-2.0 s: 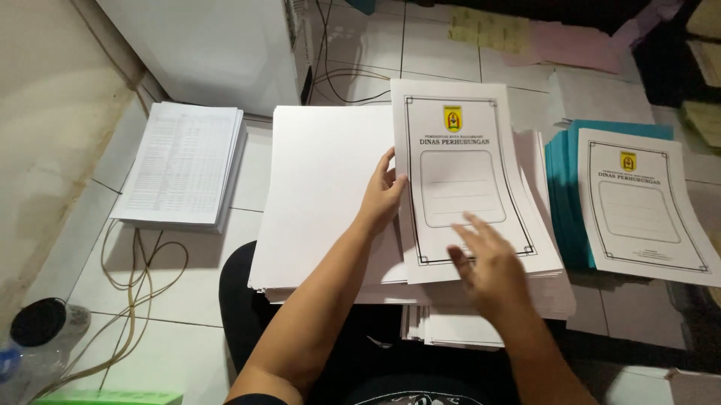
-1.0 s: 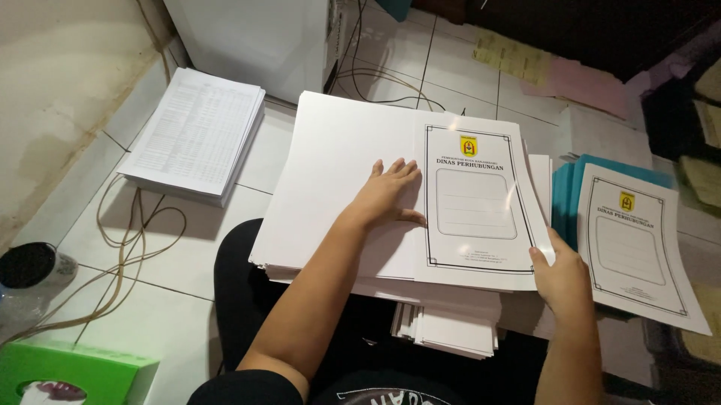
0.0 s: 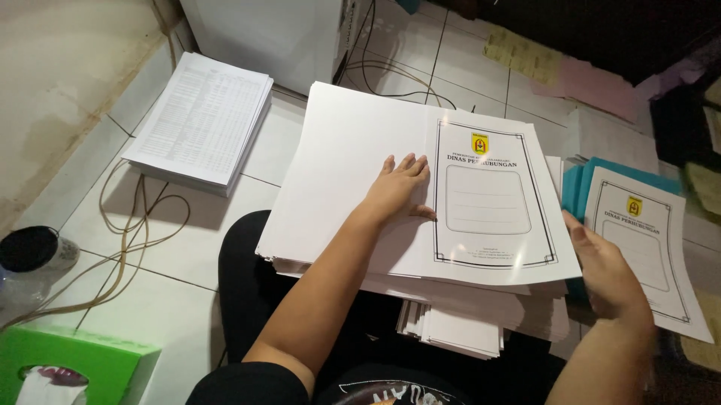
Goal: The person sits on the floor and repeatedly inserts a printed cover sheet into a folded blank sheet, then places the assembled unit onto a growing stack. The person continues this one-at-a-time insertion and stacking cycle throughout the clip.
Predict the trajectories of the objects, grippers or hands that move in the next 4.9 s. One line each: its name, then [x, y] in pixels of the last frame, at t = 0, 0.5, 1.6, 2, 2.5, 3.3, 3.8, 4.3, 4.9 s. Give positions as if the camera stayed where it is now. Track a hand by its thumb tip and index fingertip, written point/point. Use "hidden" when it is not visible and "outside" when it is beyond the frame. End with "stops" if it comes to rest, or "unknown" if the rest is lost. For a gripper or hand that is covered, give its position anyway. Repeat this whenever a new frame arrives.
white printed folder with yellow crest: [491, 195] [477, 177] [432, 183] stops
left hand: [432, 225]/[427, 169] [432, 213]/[425, 179] [423, 171]/[425, 143] [417, 169]/[418, 143] [441, 218]/[443, 192] [449, 112]/[440, 91] [446, 237]/[439, 208] [438, 240]/[434, 209] [441, 241]/[437, 211]
right hand: [575, 225]/[563, 218] [434, 246]/[453, 212] [427, 207]/[431, 175] [426, 131]/[432, 110] [493, 235]/[505, 210] [483, 232]/[500, 206] [488, 232]/[506, 209] [422, 136]/[428, 115] [520, 195]/[544, 183]

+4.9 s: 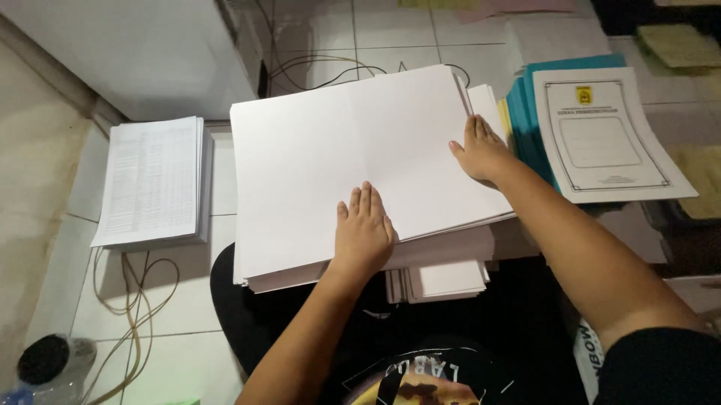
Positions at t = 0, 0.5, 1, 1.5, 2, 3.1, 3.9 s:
white printed folder with yellow crest: [602, 135] [602, 135] [647, 130] [395, 106] [427, 149] [425, 149] [359, 160]
left hand: [383, 219]/[373, 191] [393, 193]/[373, 192] [410, 184]/[389, 200] [379, 173]/[379, 160] [349, 172]/[342, 146] [376, 197]/[362, 153] [211, 162]/[234, 132]
right hand: [451, 141]/[472, 120] [553, 200]/[572, 190] [645, 134]/[651, 121] [466, 202]/[491, 147] [499, 198]/[506, 166] [541, 158]/[492, 142] [382, 239]/[368, 192]

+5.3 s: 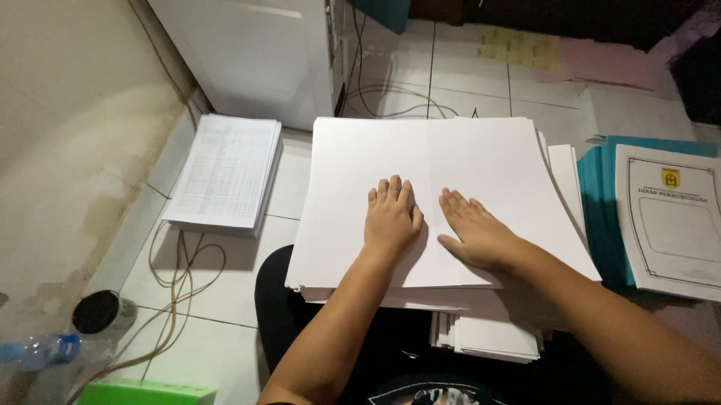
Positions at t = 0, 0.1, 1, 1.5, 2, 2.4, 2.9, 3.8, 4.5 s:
white printed folder with yellow crest: [674, 223] [674, 223] [674, 223] [674, 223] [674, 223] [669, 223] [694, 221] [485, 183] [505, 199]
left hand: [415, 209]/[407, 183] [420, 212]/[409, 185] [437, 129]/[427, 106] [466, 240]/[466, 213] [475, 248]/[469, 220] [473, 247]/[469, 218] [469, 246]/[465, 218] [432, 215]/[411, 178] [450, 232]/[437, 197]
right hand: [436, 232]/[442, 197] [450, 255]/[458, 218] [503, 243]/[522, 213] [510, 241]/[528, 220] [616, 260]/[646, 249] [613, 269]/[627, 273] [701, 240]/[701, 247] [553, 242]/[571, 214] [568, 229]/[577, 199]

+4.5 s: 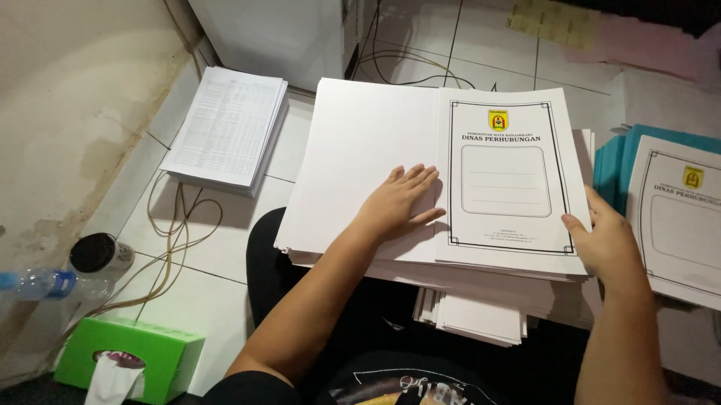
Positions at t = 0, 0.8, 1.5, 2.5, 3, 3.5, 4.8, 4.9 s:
white printed folder with yellow crest: [507, 182] [508, 180] [430, 175] [436, 176] stops
left hand: [442, 211]/[434, 174] [441, 222]/[437, 178] [343, 169]/[369, 146] [410, 194]/[409, 169] [425, 208]/[409, 175] [449, 156]/[445, 131] [441, 204]/[452, 172] [440, 204]/[451, 173]
right hand: [569, 220]/[585, 189] [605, 198]/[587, 181] [414, 241]/[424, 195] [423, 120]/[437, 100] [473, 214]/[495, 191] [508, 220]/[528, 201] [620, 270]/[645, 274] [619, 273]/[643, 277]

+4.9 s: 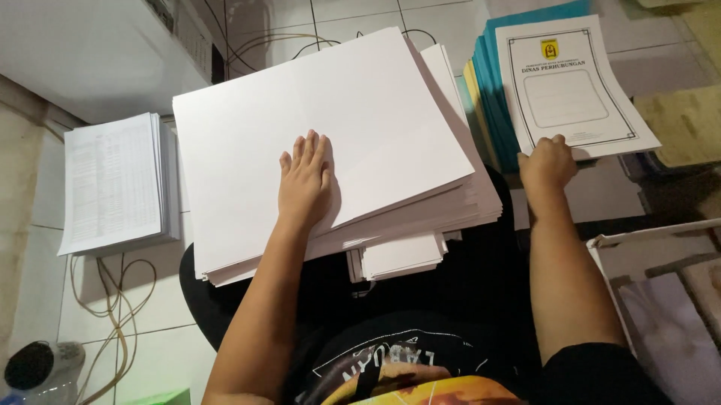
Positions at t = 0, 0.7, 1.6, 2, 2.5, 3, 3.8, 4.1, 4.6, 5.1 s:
white printed folder with yellow crest: [567, 90] [562, 93] [371, 106] [346, 96] [379, 120] [381, 122] [354, 100] [322, 144] [328, 142] [328, 142]
left hand: [326, 172]/[324, 138] [326, 172]/[326, 141] [306, 157]/[319, 135] [311, 153]/[291, 126] [317, 163]/[309, 140] [340, 192]/[322, 151] [323, 175]/[328, 150] [209, 176]/[240, 154] [298, 168]/[287, 146] [292, 172]/[284, 149]
right hand: [522, 158]/[542, 153] [530, 154]/[528, 158] [336, 203]/[330, 195] [412, 157]/[422, 130] [440, 149]/[444, 120] [440, 150]/[453, 118] [333, 175]/[335, 152] [323, 199]/[330, 167] [324, 187]/[328, 156] [272, 86]/[284, 63]

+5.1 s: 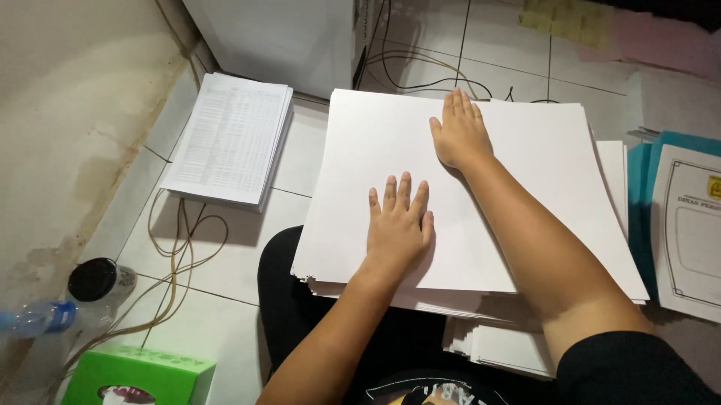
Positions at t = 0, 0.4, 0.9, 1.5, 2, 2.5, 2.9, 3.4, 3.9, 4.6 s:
white printed folder with yellow crest: [692, 231] [692, 231] [692, 231] [692, 231] [692, 231] outside outside [714, 245] [715, 241] outside
left hand: [428, 214]/[424, 184] [442, 226]/[434, 192] [469, 173]/[465, 145] [479, 134]/[466, 107] [479, 259]/[472, 224] [486, 237]/[483, 215] [487, 240]/[490, 216] stops
right hand: [434, 117]/[451, 98] [485, 188]/[501, 161] [522, 246]/[535, 219] [521, 247]/[535, 223] [540, 237]/[573, 215] [672, 292]/[686, 289] [661, 301]/[689, 302] [677, 305]/[680, 303] [654, 311]/[668, 291] [663, 293]/[670, 292]

